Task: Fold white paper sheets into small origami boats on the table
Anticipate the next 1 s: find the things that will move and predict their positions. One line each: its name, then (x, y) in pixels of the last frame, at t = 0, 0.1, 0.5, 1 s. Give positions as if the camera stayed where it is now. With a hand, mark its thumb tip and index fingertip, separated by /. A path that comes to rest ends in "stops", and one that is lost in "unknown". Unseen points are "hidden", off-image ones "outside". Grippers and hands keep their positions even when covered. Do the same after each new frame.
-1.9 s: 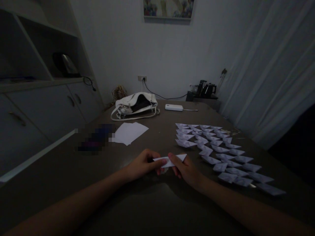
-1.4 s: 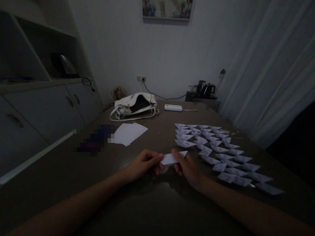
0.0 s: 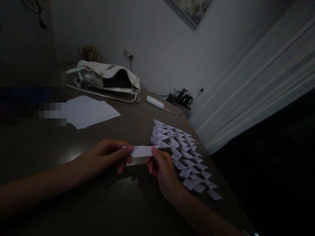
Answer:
white paper boat: (142, 151) (141, 151) (141, 155) (141, 158)
right hand: (152, 146)/(146, 162) (152, 147)/(146, 161) (150, 144)/(145, 153) (156, 145)/(142, 157)

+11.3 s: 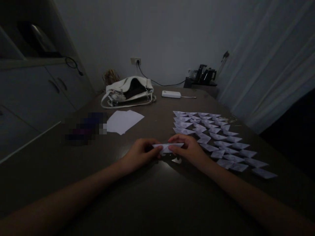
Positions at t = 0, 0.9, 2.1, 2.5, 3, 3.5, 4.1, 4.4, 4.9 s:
white paper boat: (167, 148) (167, 148) (165, 151) (168, 154) (168, 154) (168, 157) (168, 157) (168, 157) (168, 154)
left hand: (164, 147)/(163, 152) (165, 155)/(167, 146) (166, 150)/(163, 155) (168, 155)/(166, 158) (166, 155)/(166, 158) (166, 156)/(165, 159) (167, 157)/(166, 160) (167, 157)/(166, 159) (168, 156)/(166, 157)
right hand: (167, 148)/(168, 143) (168, 151)/(167, 142) (169, 155)/(169, 140) (169, 155)/(171, 140) (168, 156)/(170, 141) (167, 159)/(169, 142) (165, 159)/(169, 142) (165, 158)/(169, 143) (166, 155)/(171, 141)

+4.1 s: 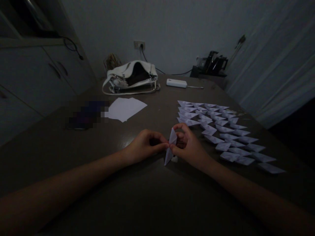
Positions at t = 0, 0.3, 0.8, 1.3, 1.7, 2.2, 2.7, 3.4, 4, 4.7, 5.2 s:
white paper boat: (171, 146) (171, 146) (171, 143) (168, 141) (169, 142) (169, 141) (171, 143) (170, 142) (170, 137) (169, 133) (170, 136)
left hand: (170, 146)/(168, 149) (170, 146)/(168, 148) (171, 145)/(168, 146) (169, 141)/(166, 143) (169, 143)/(165, 145) (170, 146)/(166, 147) (170, 147)/(167, 148) (169, 143)/(164, 139) (166, 136)/(166, 137) (166, 140)/(167, 130) (165, 142)/(169, 134)
right hand: (168, 147)/(173, 131) (167, 147)/(173, 132) (169, 144)/(175, 130) (171, 143)/(174, 130) (169, 145)/(174, 130) (170, 141)/(174, 130) (171, 140)/(172, 132) (168, 146)/(169, 142) (171, 136)/(169, 140) (177, 129)/(173, 135) (171, 135)/(172, 133)

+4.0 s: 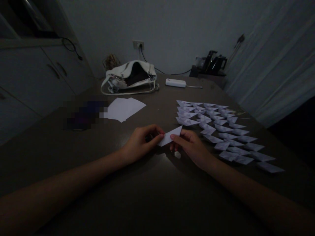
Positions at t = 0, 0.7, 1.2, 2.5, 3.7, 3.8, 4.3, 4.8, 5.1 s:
left hand: (164, 136)/(164, 137) (164, 139)/(166, 130) (164, 142)/(168, 134) (165, 141)/(167, 137) (166, 137)/(163, 133) (167, 140)/(164, 133) stops
right hand: (169, 136)/(168, 140) (176, 128)/(172, 135) (169, 135)/(170, 133) (170, 137)/(171, 133) (170, 135)/(172, 128) (169, 136)/(171, 128) stops

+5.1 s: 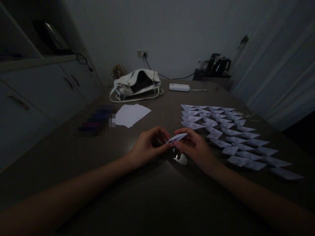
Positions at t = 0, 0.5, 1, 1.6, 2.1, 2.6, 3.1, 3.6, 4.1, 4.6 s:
left hand: (174, 145)/(169, 138) (174, 145)/(169, 138) (175, 144)/(169, 138) (175, 144)/(169, 138) (173, 143)/(169, 137) (172, 140)/(170, 139) (173, 142)/(171, 140) (169, 142)/(172, 138) (166, 141)/(174, 136) (164, 139)/(171, 133)
right hand: (174, 142)/(176, 134) (175, 142)/(176, 134) (175, 143)/(176, 134) (176, 143)/(175, 135) (176, 143)/(175, 135) (178, 139)/(177, 132) (179, 139)/(176, 130) (178, 140)/(175, 132) (180, 137)/(176, 131) (182, 135)/(175, 130)

